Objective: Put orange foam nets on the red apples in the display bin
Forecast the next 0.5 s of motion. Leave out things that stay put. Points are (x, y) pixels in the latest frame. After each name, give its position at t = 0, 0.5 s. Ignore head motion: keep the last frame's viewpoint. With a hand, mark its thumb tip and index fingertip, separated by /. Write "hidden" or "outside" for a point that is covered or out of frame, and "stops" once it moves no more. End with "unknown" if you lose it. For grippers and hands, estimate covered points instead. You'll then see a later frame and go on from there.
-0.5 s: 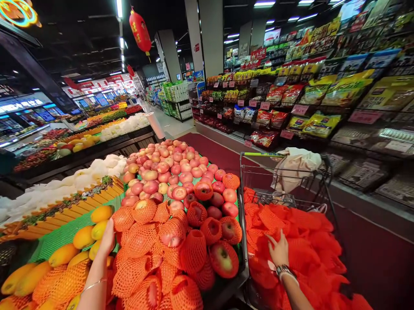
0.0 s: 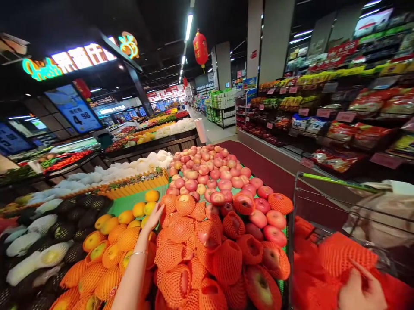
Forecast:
orange foam net: (343, 255) (207, 267)
left hand: (164, 201)/(164, 201) (187, 254)/(191, 243)
right hand: (350, 264)/(344, 259) (222, 272)/(215, 262)

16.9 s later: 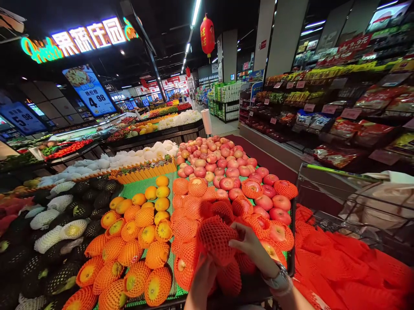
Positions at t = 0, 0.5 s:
orange foam net: (217, 239) (208, 243)
red apple: (216, 242) (208, 246)
right hand: (225, 242)/(229, 239) (224, 240)/(221, 215)

